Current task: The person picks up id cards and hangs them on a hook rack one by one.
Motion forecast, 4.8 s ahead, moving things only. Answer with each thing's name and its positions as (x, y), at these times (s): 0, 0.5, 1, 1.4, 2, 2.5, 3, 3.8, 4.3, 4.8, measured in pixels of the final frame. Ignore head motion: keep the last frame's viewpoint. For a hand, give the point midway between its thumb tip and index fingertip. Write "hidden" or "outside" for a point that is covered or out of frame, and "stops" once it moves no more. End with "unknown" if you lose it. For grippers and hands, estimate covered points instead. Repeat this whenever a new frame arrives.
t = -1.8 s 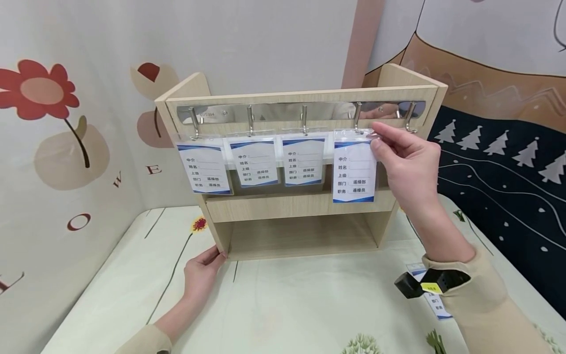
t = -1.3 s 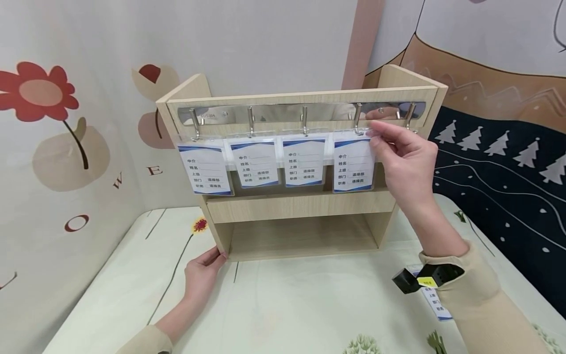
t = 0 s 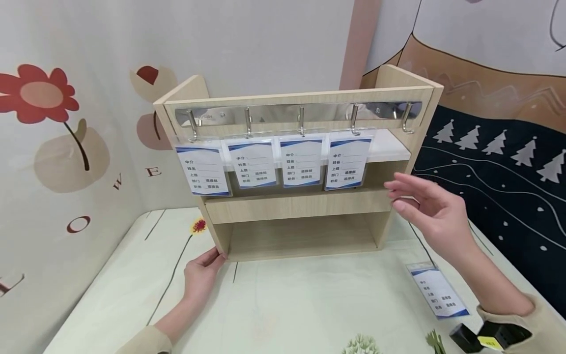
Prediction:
right hand: (390, 188) (407, 223) (426, 239) (431, 249) (435, 258) (430, 264) (425, 268) (423, 266) (428, 265) (428, 263)

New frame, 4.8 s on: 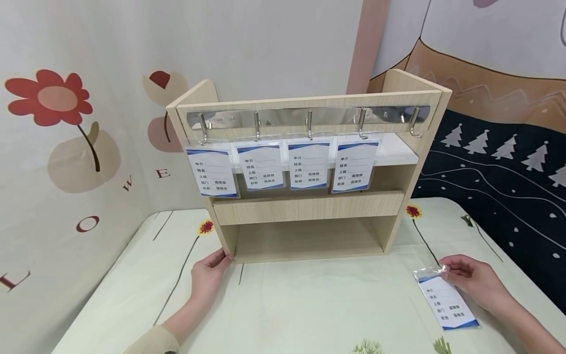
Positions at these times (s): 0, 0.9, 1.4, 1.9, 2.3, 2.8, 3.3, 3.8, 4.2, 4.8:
blue and white ID card in clear sleeve: (446, 299) (437, 295) (439, 285) (444, 264) (443, 244) (439, 223) (429, 194) (421, 177) (418, 175) (424, 176)
right hand: (435, 268) (426, 262) (431, 251) (440, 231) (448, 212) (447, 189) (440, 161) (434, 145) (433, 139) (436, 137)

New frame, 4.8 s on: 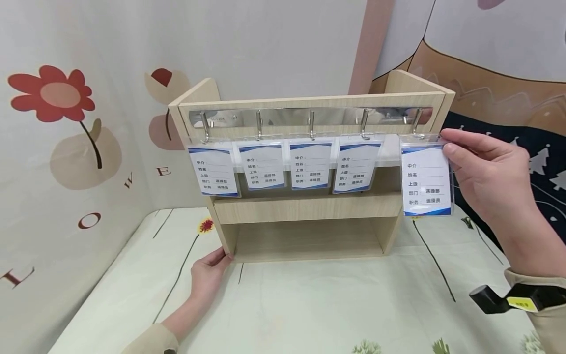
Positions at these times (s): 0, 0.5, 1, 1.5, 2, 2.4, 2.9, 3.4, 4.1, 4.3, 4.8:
blue and white ID card in clear sleeve: (425, 178) (431, 177) (426, 178) (434, 177) (428, 177) (425, 178) (420, 177) (419, 176) (425, 177) (421, 176) (414, 172)
right hand: (438, 139) (435, 138) (436, 139) (435, 139) (435, 139) (433, 140) (435, 140) (433, 141) (431, 138) stops

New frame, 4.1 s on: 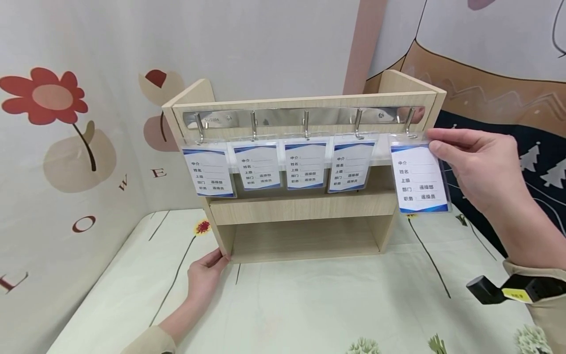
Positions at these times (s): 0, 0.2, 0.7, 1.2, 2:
blue and white ID card in clear sleeve: (418, 175) (415, 174) (407, 171) (405, 168) (396, 164)

